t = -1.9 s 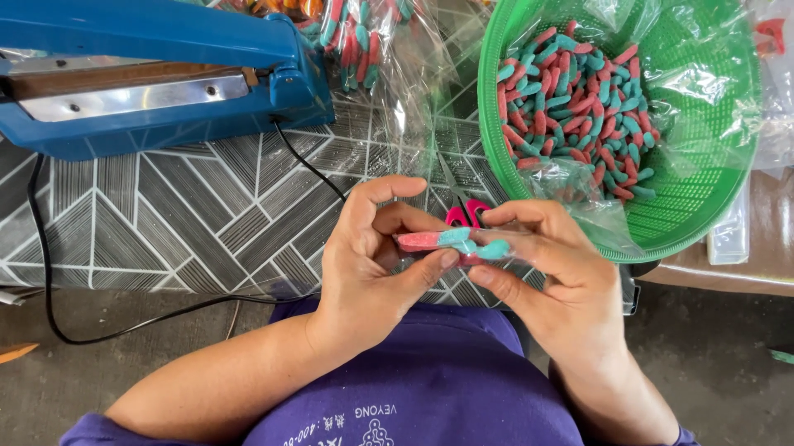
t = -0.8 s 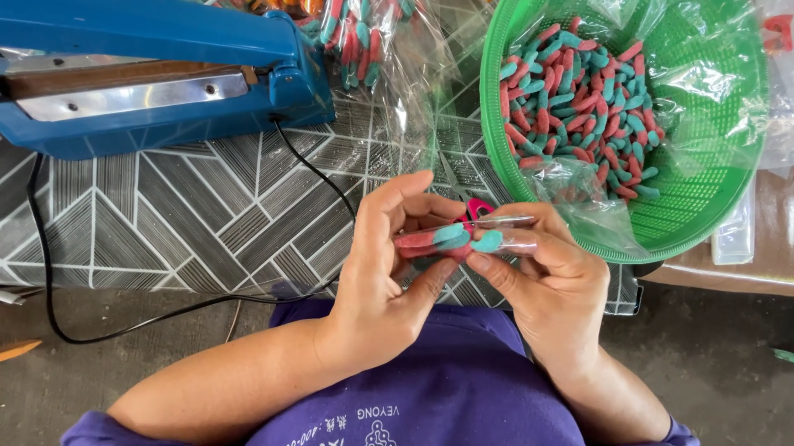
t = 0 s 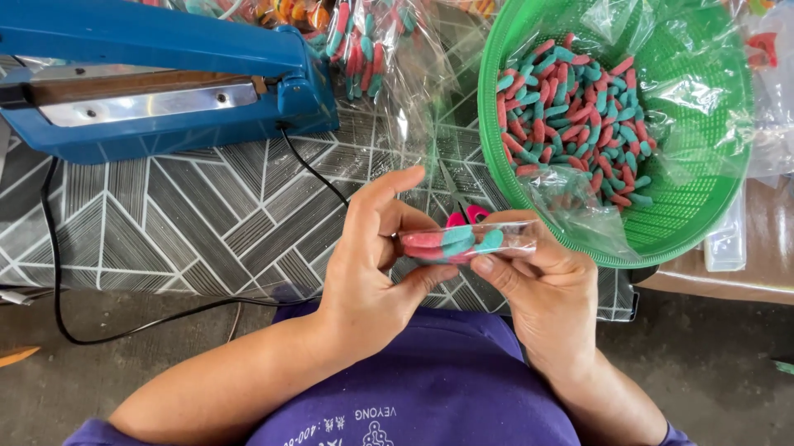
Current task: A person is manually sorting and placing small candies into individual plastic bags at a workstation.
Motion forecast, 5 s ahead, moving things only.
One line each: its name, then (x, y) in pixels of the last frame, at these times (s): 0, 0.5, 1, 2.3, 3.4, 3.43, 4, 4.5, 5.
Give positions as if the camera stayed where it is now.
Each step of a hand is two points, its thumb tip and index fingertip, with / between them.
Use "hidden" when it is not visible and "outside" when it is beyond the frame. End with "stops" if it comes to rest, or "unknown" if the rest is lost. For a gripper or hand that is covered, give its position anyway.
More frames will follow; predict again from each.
small clear bag filled with gummy worms: (462, 242) (464, 247) (465, 245) (459, 273) (473, 254) (472, 254) (470, 259) (462, 243) (479, 232)
left hand: (458, 269)/(415, 178) (457, 266)/(431, 185) (439, 259)/(419, 214) (457, 293)/(458, 228) (476, 289)/(500, 140) (476, 286)/(499, 137) (470, 271)/(504, 139) (486, 271)/(469, 129) (474, 228)/(457, 136)
right hand: (475, 263)/(480, 245) (473, 269)/(478, 248) (475, 267)/(487, 253) (489, 278)/(480, 271) (508, 278)/(490, 240) (508, 277)/(491, 242) (490, 280)/(489, 252) (485, 243)/(505, 242) (494, 258)/(481, 239)

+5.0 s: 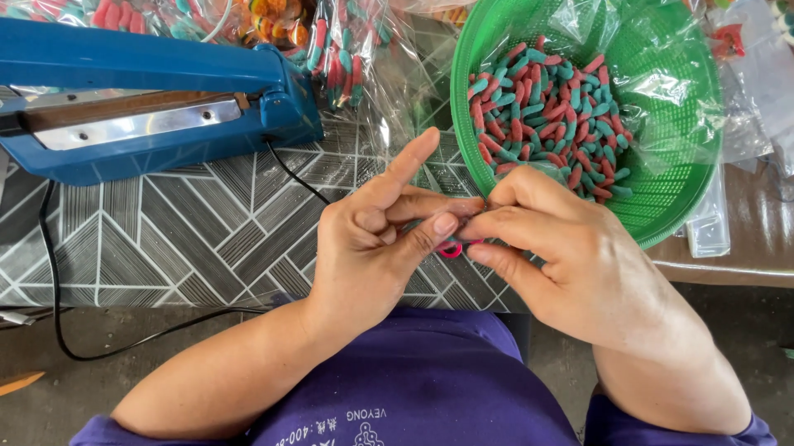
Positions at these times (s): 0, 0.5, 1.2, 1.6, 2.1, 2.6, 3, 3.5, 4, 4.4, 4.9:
small clear bag filled with gummy worms: (459, 227) (457, 250) (441, 249) (429, 241) (361, 175) (360, 88) (356, 139) (343, 126) stops
left hand: (450, 221)/(430, 135) (465, 283)/(451, 274) (464, 280)/(467, 241) (453, 260)/(451, 241) (387, 172)/(389, 177) (344, 54)/(358, 46) (319, 75)/(336, 68) (332, 154)/(317, 140) (317, 194)/(303, 173) (311, 191)/(293, 194) (317, 179)/(297, 189)
right hand: (473, 250)/(460, 233) (504, 241)/(486, 237) (478, 252)/(476, 262) (460, 245)/(451, 235) (545, 251)/(577, 238) (652, 250)/(653, 227) (655, 260)/(698, 265) outside outside outside (648, 383)/(637, 326)

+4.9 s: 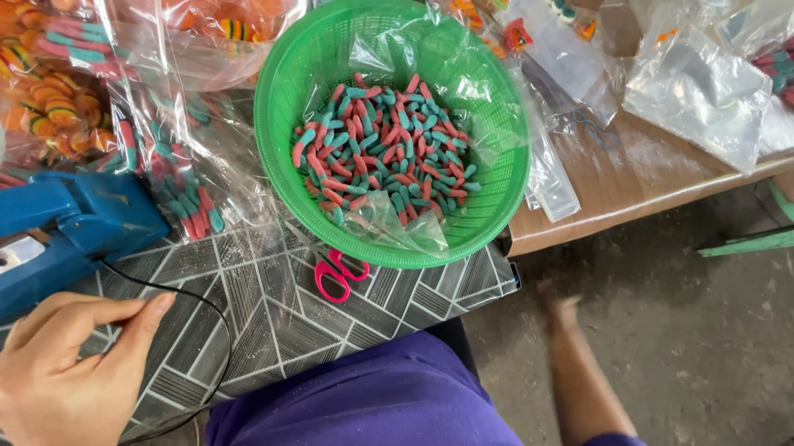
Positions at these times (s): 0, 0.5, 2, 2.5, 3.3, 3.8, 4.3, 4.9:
small empty clear plastic bag: hidden hidden hidden hidden hidden hidden (546, 147) (595, 137)
left hand: (159, 290)/(137, 309) (199, 270)/(106, 222) unknown
right hand: (588, 335)/(565, 286) (434, 346)/(440, 341) (426, 328)/(436, 302) (454, 361)/(452, 349) (501, 373)/(498, 376) (657, 232)/(645, 231) (544, 187)/(541, 177) (620, 123)/(627, 114)

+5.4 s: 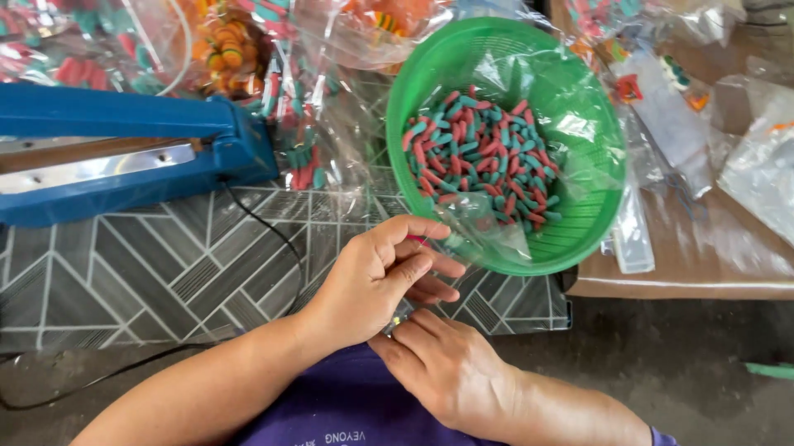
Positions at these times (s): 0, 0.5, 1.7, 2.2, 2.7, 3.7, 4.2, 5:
small empty clear plastic bag: (397, 320) (429, 292) (388, 203) (393, 205) stops
handful of pink and blue gummy worms: hidden hidden hidden hidden hidden (505, 139) (566, 161) (520, 163)
left hand: (427, 257)/(443, 239) (411, 302)/(443, 246) (384, 186)/(389, 195) stops
right hand: (389, 355)/(369, 331) (446, 298)/(445, 294) (533, 146)/(522, 136) (521, 140)/(519, 123) (528, 157)/(535, 151) (505, 149)/(507, 133) (571, 163)/(566, 161) (536, 162)/(530, 156)

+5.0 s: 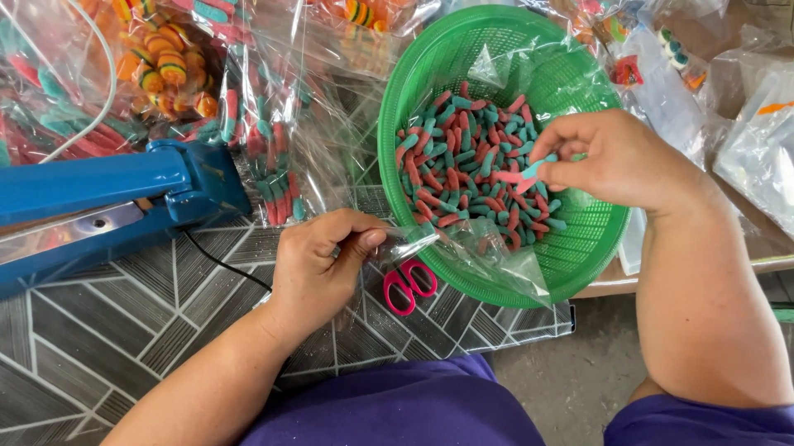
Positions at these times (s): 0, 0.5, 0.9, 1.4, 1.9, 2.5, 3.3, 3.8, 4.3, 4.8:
handful of pink and blue gummy worms: (524, 175) (519, 157) (516, 143) (524, 150) (516, 147) (498, 161) (513, 166) (512, 168) (516, 165) (520, 165)
right hand: (542, 175)/(534, 166) (538, 169)/(534, 151) (538, 138)/(526, 136) (541, 141)/(532, 137) (533, 155)/(530, 135) (488, 179)/(499, 156) (529, 161)/(520, 146) (520, 171)/(509, 151) (522, 164)/(517, 146) (529, 161)/(522, 143)

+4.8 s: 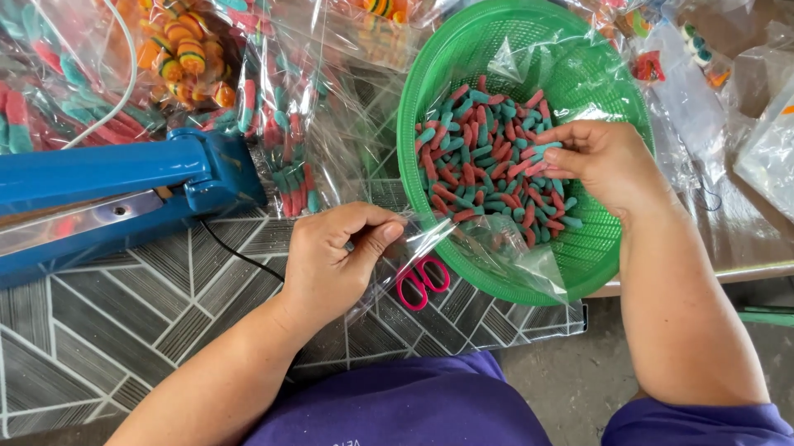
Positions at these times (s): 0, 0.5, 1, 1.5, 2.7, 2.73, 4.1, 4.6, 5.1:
small empty clear plastic bag: (406, 248) (405, 247) (406, 246) (407, 248) (409, 254) stops
handful of pink and blue gummy worms: (536, 161) (567, 152) (539, 168) (535, 169) (528, 165) (529, 165) (459, 214) (461, 220) (455, 204)
left hand: (399, 226)/(402, 226) (397, 224)/(398, 226) (398, 226)/(401, 225) (399, 226)/(403, 223) (401, 233)/(405, 236) (401, 232)/(405, 235) (403, 240)/(415, 234) (413, 247)/(420, 233) (408, 241)/(417, 226)
right hand: (545, 157)/(539, 138) (583, 149)/(583, 132) (560, 167)/(548, 146) (545, 169)/(545, 137) (539, 165)/(537, 145) (542, 166)/(540, 145) (491, 208)/(477, 177) (484, 206)/(471, 185) (483, 186)/(472, 173)

